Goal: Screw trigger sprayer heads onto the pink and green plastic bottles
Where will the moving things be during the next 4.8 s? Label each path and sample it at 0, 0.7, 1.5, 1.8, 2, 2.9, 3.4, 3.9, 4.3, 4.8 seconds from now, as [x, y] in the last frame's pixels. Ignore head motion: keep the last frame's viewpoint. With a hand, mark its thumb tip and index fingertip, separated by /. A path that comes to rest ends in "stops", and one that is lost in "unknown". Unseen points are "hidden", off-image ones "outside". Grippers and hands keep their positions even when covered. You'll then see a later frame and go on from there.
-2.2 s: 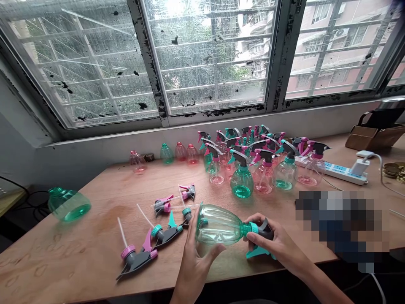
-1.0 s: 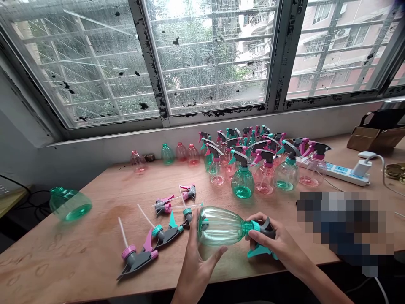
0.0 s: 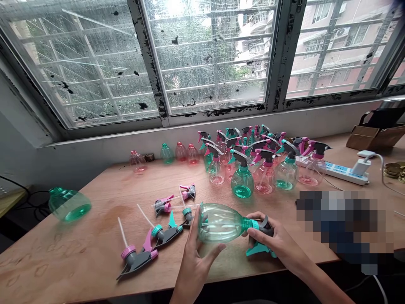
left hand: [220, 240]/[200, 209] [219, 236]/[202, 208] [218, 239]/[201, 210] [211, 234]/[202, 213] [215, 236]/[205, 218] [215, 235]/[208, 224] [215, 236]/[209, 227] [215, 234]/[205, 217] stops

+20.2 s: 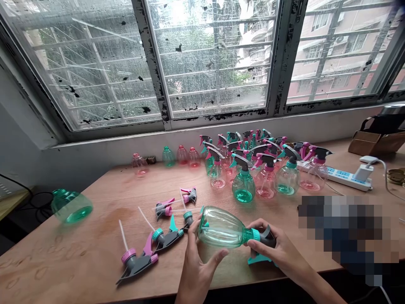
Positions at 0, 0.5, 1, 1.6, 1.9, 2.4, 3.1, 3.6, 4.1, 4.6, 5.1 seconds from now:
green spray bottle with teal and grey trigger head: [230, 230] [230, 230] [232, 229] [233, 229] [233, 227] [232, 228] [230, 236] [232, 237] [230, 247] [231, 250] [230, 246]
left hand: [221, 244]/[203, 218] [218, 243]/[204, 221] [220, 242]/[208, 222] [220, 242]/[209, 222] [220, 241]/[208, 219] [222, 243]/[208, 219] [217, 247]/[196, 218] [223, 258]/[202, 217] [216, 270]/[201, 222] [217, 284]/[202, 225] [216, 274]/[199, 222]

